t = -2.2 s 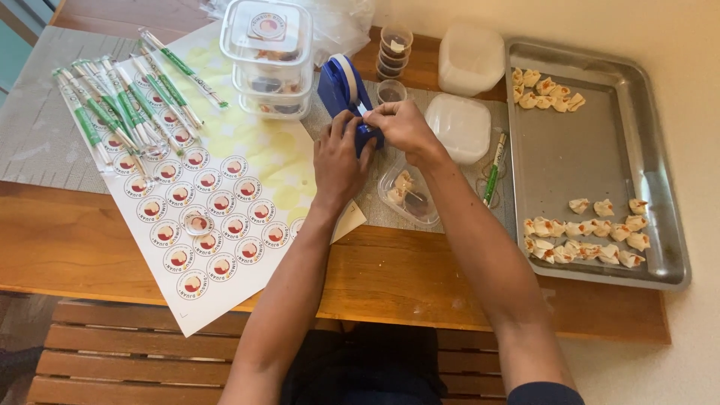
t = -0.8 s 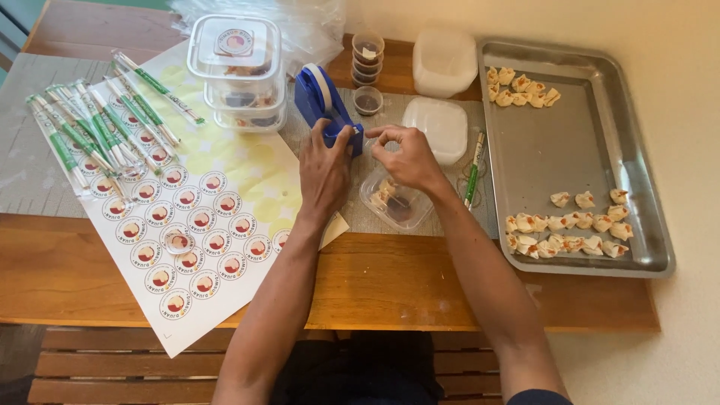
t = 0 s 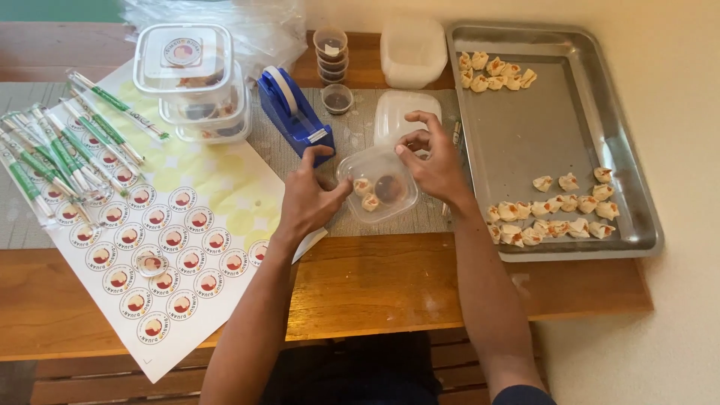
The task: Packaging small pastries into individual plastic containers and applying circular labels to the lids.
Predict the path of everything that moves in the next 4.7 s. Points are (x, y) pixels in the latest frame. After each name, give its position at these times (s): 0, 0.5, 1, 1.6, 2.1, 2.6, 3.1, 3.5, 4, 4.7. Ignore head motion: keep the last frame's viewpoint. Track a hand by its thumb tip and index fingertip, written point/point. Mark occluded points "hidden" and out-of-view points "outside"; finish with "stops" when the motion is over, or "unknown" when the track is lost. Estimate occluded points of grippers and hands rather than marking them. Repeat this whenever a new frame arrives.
clear lidded plastic container with pastries: (377, 186) (371, 186) (367, 193) (367, 200) stops
left hand: (349, 182)/(333, 152) (365, 181)/(350, 160) (367, 192)/(349, 151) (376, 191)/(359, 168) (380, 192)/(362, 169) (379, 194)/(360, 171) (379, 196)/(361, 170) (372, 187)/(355, 168) (361, 177)/(344, 156) (371, 185)/(344, 157)
right hand: (401, 149)/(407, 115) (387, 150)/(394, 123) (381, 169)/(390, 128) (380, 162)/(369, 155) (374, 167)/(367, 156) (369, 175)/(374, 135) (370, 175)/(371, 162) (368, 174)/(358, 164) (389, 160)/(356, 156) (380, 169)/(358, 169)

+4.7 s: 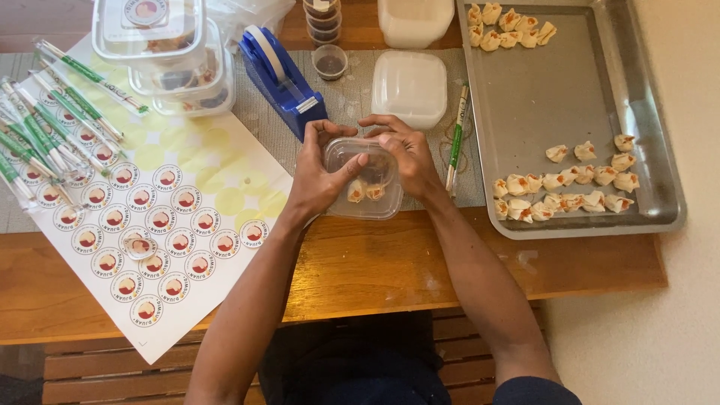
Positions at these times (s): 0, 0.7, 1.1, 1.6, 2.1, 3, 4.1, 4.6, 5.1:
clear lidded plastic container with pastries: (362, 178) (362, 176) (346, 173) (357, 168) stops
left hand: (368, 160)/(339, 129) (362, 151)/(338, 131) (329, 138)/(330, 130) (350, 143)/(344, 130) (326, 133)/(308, 136) (313, 119)/(295, 107) (312, 116)/(295, 106) (312, 116)/(296, 105) (309, 116)/(282, 98)
right hand: (378, 141)/(355, 142) (381, 134)/(355, 153) (376, 176)/(357, 134) (405, 120)/(386, 99) (325, 99)/(321, 90) (314, 109)/(317, 118) (322, 114)/(322, 116) (327, 113)/(326, 114) (379, 118)/(371, 77)

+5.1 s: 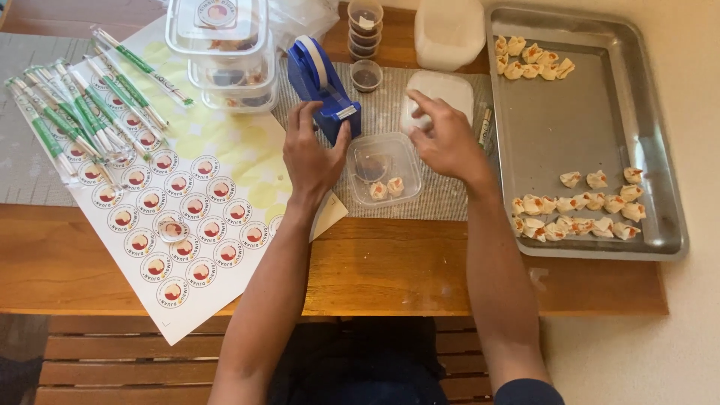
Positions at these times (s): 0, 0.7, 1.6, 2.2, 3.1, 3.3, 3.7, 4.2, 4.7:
clear lidded plastic container with pastries: (384, 169) (396, 158) (396, 189) stops
left hand: (344, 123)/(321, 105) (360, 163)/(350, 142) (398, 182)/(394, 154) (402, 178)/(397, 150) (405, 185)/(390, 149) (405, 179)/(385, 152) (402, 185)/(382, 153) stops
right hand: (410, 131)/(407, 94) (423, 148)/(431, 105) (407, 154)/(410, 119) (403, 154)/(396, 144) (399, 158)/(424, 111) (401, 160)/(415, 163) (401, 165)/(397, 152) (400, 164)/(385, 152) (402, 165)/(395, 148)

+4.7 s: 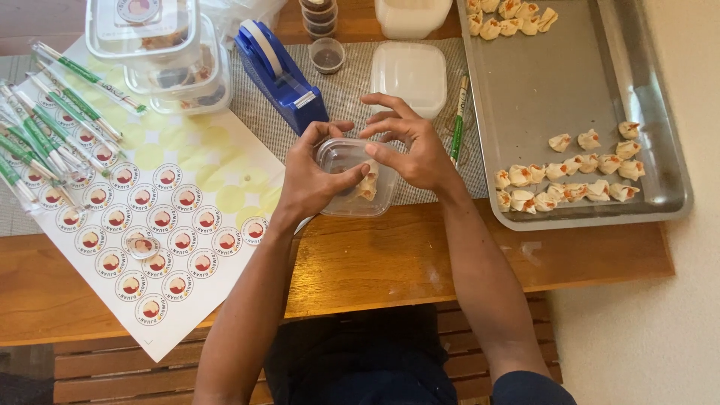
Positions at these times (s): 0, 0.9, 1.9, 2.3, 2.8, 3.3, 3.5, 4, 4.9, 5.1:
clear lidded plastic container with pastries: (357, 177) (355, 175) (359, 164) (354, 168) (353, 166) (353, 168) (354, 168) (360, 165) (350, 159) (350, 160)
round logo sticker: (254, 231) (254, 231) (254, 231) (254, 231) (247, 233) (251, 217) (273, 200) (376, 145) (354, 142) (345, 144)
left hand: (368, 170)/(342, 141) (369, 168)/(342, 139) (273, 162)/(272, 157) (259, 230)/(251, 218) (246, 230)/(244, 230) (242, 218)/(243, 217) (263, 196)/(257, 200) (359, 151)/(357, 151) (334, 149)/(327, 135) (334, 152)/(328, 139)
right hand: (367, 151)/(358, 134) (359, 149)/(355, 132) (370, 130)/(375, 128) (367, 131)/(370, 132) (367, 130)/(371, 130) (367, 130)/(369, 130) (367, 131)/(370, 129) (376, 116)/(374, 117) (354, 142)/(352, 131) (347, 141)/(351, 134)

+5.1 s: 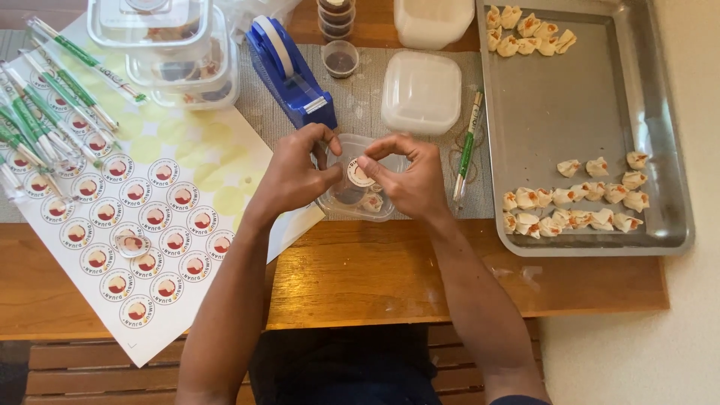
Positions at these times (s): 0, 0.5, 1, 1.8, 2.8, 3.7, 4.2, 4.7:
left hand: (344, 168)/(338, 155) (348, 172)/(340, 158) (349, 172)/(339, 158) (355, 180)/(346, 163) (356, 183)/(346, 164) (352, 180)/(361, 165) (364, 187)/(357, 172) (356, 180)/(357, 171)
right hand: (359, 161)/(364, 154) (363, 166)/(368, 162) (362, 169)/(366, 164) (357, 170)/(367, 136) (348, 168)/(362, 140) (372, 157)/(362, 136) (367, 168)/(355, 139) (368, 182)/(353, 142)

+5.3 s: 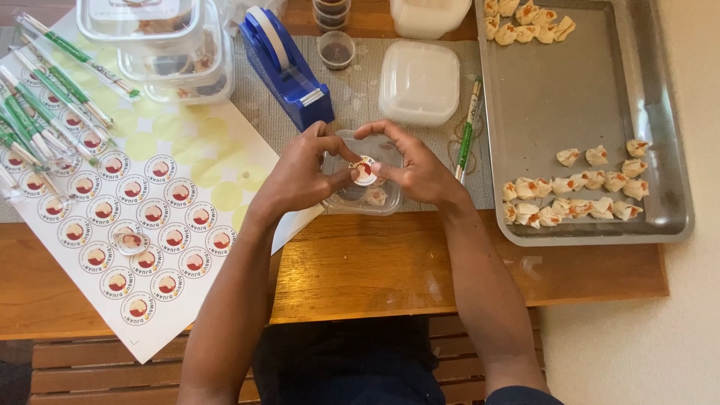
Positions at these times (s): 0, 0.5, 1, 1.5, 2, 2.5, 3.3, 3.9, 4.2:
left hand: (354, 175)/(355, 162) (354, 178)/(348, 168) (354, 179)/(345, 169) (353, 181)/(346, 170) (351, 185)/(344, 169) (350, 183)/(340, 166) (353, 178)/(359, 163) stops
right hand: (374, 166)/(354, 134) (365, 160)/(357, 136) (364, 158)/(356, 136) (365, 183)/(353, 134) (356, 191)/(351, 139) (355, 166)/(352, 140) (375, 163)/(359, 133) (370, 178)/(357, 135) (378, 169)/(358, 136)

